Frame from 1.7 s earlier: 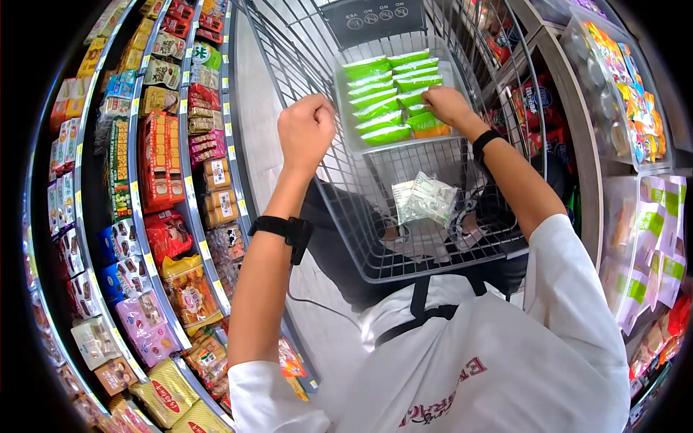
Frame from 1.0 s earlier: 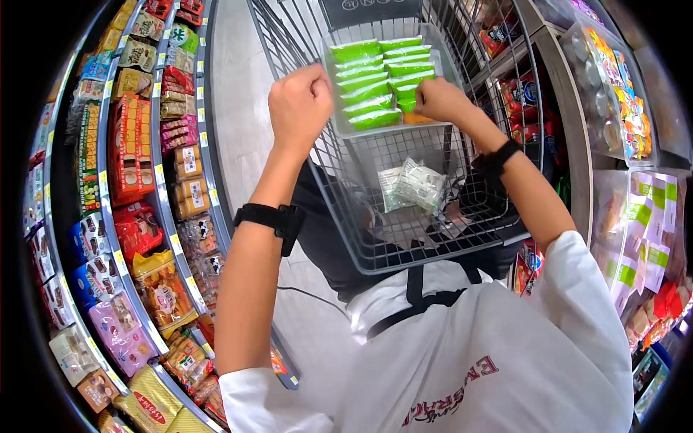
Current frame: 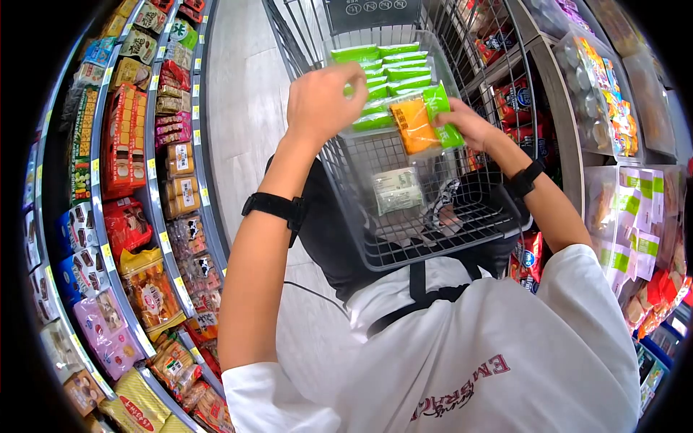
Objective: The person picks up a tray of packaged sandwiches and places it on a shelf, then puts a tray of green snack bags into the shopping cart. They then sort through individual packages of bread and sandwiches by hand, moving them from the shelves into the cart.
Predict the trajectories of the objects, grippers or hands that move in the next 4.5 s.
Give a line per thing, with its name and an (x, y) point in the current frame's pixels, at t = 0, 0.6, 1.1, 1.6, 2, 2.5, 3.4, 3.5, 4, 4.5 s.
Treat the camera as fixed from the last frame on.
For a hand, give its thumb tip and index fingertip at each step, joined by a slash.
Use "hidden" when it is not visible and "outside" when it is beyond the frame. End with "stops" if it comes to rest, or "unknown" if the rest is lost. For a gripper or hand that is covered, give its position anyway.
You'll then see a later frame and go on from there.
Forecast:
green and orange snack packet: (396, 189) (396, 189) (396, 189) (388, 190) (387, 190) (388, 124) (373, 124) (373, 126) (369, 125) (360, 128)
left hand: (355, 79)/(358, 79) (345, 76)/(346, 77) (343, 75)/(343, 78) stops
right hand: (436, 121)/(424, 107) (420, 116)/(415, 111) (416, 115)/(407, 101) (403, 203)/(398, 180) (398, 189)/(381, 171) (403, 132)/(386, 110) (377, 112)/(368, 108) (378, 111)/(371, 106) (376, 107)/(375, 105) (363, 122)/(362, 110)

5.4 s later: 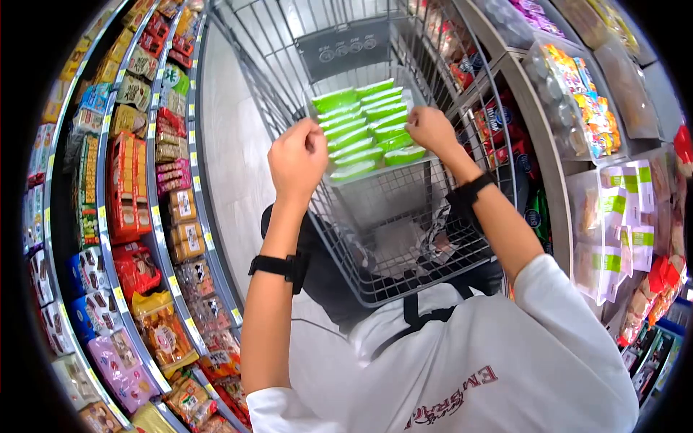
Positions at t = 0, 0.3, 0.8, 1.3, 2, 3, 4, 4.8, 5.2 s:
clear tray of green snack packets: (371, 127) (391, 127) (372, 130) (369, 127) (369, 130) (424, 104) (627, 354) (611, 340) (606, 328)
green and orange snack packet: (405, 156) (405, 156) (405, 156) (405, 156) (405, 156) (466, 157) (594, 410) (584, 378) (585, 363)
green and orange snack packet: (354, 170) (354, 170) (354, 170) (354, 170) (354, 170) (383, 176) (584, 391) (592, 343) (591, 331)
green and orange snack packet: (396, 143) (396, 143) (396, 143) (396, 143) (396, 143) (459, 134) (611, 397) (595, 370) (594, 359)
left hand: (315, 131)/(317, 130) (315, 131)/(316, 134) (312, 134)/(317, 137) (314, 134)/(318, 138) (314, 131)/(316, 138) (260, 126)/(256, 122) (284, 139)/(269, 112) (270, 139)/(262, 115) (263, 132)/(256, 115)
right hand: (405, 131)/(411, 127) (442, 159)/(435, 151) (398, 151)/(395, 147) (393, 151)/(390, 143) (392, 154)/(389, 142) (465, 161)/(452, 136) (589, 432)/(598, 407) (587, 388)/(583, 371) (588, 376)/(582, 361)

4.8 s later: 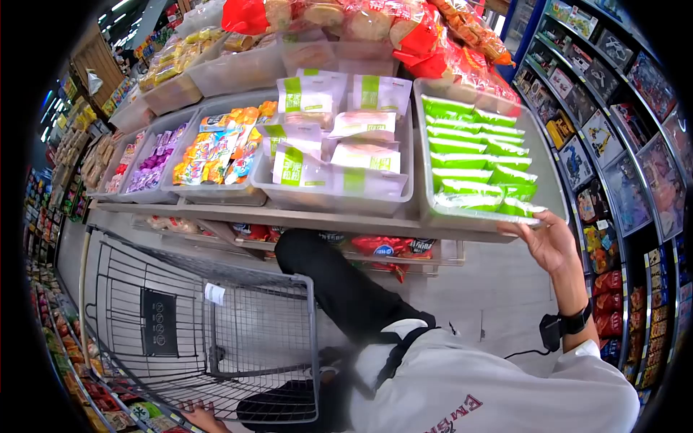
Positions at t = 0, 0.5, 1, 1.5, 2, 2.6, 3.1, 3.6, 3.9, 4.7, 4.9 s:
clear tray of green snack packets: (483, 160) (469, 162) stops
green and orange snack packet: (522, 209) (505, 202) (507, 198) (498, 207) (498, 207) hidden hidden hidden hidden hidden hidden
green and orange snack packet: (468, 202) (456, 197) (460, 192) (449, 206) (449, 206) hidden hidden hidden hidden hidden hidden
green and orange snack packet: (516, 192) (503, 188) (504, 187) (494, 193) (494, 193) hidden hidden hidden hidden hidden hidden
left hand: (195, 404)/(180, 398) (192, 403)/(181, 399) (182, 398)/(167, 398) (316, 338)/(302, 325) (320, 349)/(312, 335) (312, 365)/(304, 358) stops
right hand: (535, 209)/(513, 208) (521, 202)/(502, 204) (520, 201)/(502, 201) (498, 223)/(481, 233) (280, 320)/(275, 317) (306, 322)/(302, 320) stops

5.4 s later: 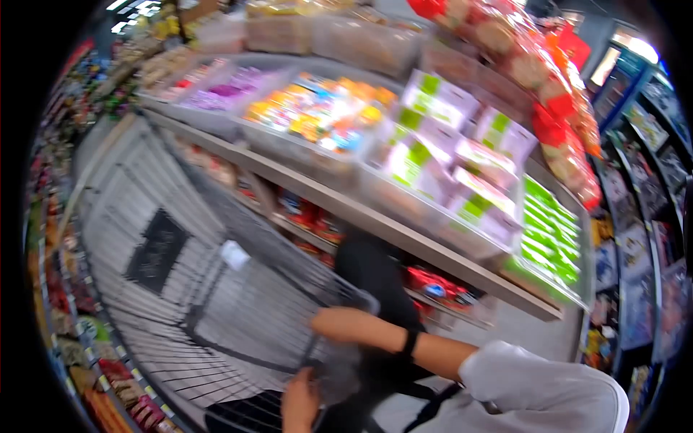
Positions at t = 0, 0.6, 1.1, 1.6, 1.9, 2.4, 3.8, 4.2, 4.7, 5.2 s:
large red bag of rice crackers: (489, 35) (489, 35) (493, 6) (529, 2) (576, 30) (636, 86) (571, 87) (596, 102) (578, 105) (578, 104)
left hand: (315, 380)/(311, 370) (346, 397)/(330, 376) (340, 393)/(327, 375) (342, 393)/(329, 376) (345, 394)/(331, 377) (344, 394)/(331, 375) stops
right hand: (330, 332)/(325, 329) (501, 244)/(511, 182) (500, 68)/(516, 24) (564, 24)/(578, 26) (611, 35)/(619, 46) unknown

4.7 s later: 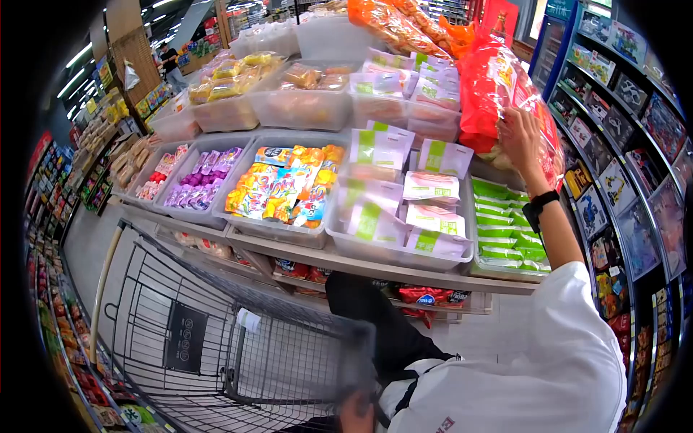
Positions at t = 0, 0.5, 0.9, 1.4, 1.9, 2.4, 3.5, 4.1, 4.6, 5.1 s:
large red bag of rice crackers: (504, 106) (505, 107) (505, 104) (504, 105) (513, 117) stops
clear tray of packaged sandwiches: (380, 92) (380, 92) (380, 92) (380, 92) (380, 92) (380, 92) (367, 88) (355, 78) (278, 144) (178, 409)
left hand: (371, 405)/(360, 394) (370, 403)/(360, 393) (370, 404)/(359, 393) (370, 404)/(360, 393) (369, 404)/(359, 391) (333, 418)/(325, 409) (252, 429)/(247, 423) (254, 428)/(247, 421) (242, 432)/(217, 431) outside
right hand: (506, 117)/(509, 107) (495, 131)/(504, 102) (496, 133)/(507, 101) (504, 152)/(515, 124) (425, 329)/(417, 318) (438, 143)/(435, 116) (402, 89)/(408, 80) (397, 73)/(409, 63) (385, 104)/(416, 91) (222, 382)/(203, 384)

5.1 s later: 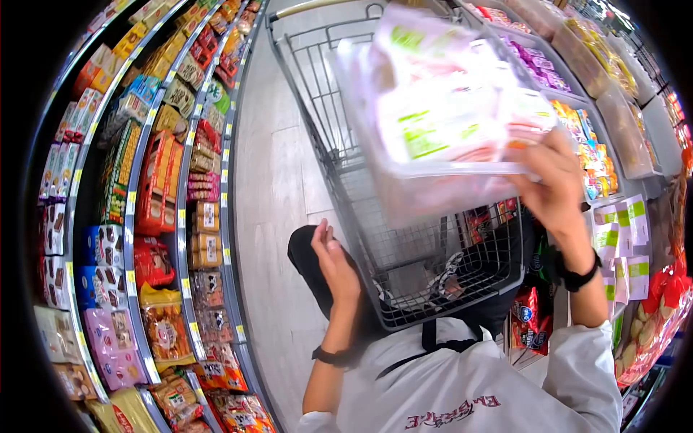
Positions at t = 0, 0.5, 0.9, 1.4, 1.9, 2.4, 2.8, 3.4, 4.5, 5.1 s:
clear tray of packaged sandwiches: (444, 119) (397, 183) (422, 191) (422, 191) (422, 191) (422, 191) (422, 191) (422, 191) (426, 208) (429, 210)
white and green sandwich package: (518, 121) (429, 184) (456, 204) (456, 204) (456, 204) (456, 204) (456, 204) (456, 204) (449, 223) (438, 243)
gray wire shopping cart: (417, 189) (402, 190) (432, 213) (468, 203) (455, 213) (442, 208) (430, 201) (432, 194) (425, 219) (425, 219)
left hand: (335, 236)/(327, 220) (362, 242)/(350, 224) (361, 234)/(348, 215) (385, 246)/(384, 221) (381, 234)/(386, 219) (375, 222)/(381, 219) (374, 223)/(383, 221) (369, 230)/(380, 225) (394, 236)/(392, 222) (416, 225)/(419, 224)
right hand: (509, 172)/(515, 152) (418, 218)/(414, 212) (455, 283)/(462, 258) (468, 272)/(476, 269) (467, 264)/(476, 257) (461, 255)/(469, 245) (461, 254)/(468, 244) (461, 263)/(468, 253) (457, 230)/(464, 209) (457, 216)/(467, 210)

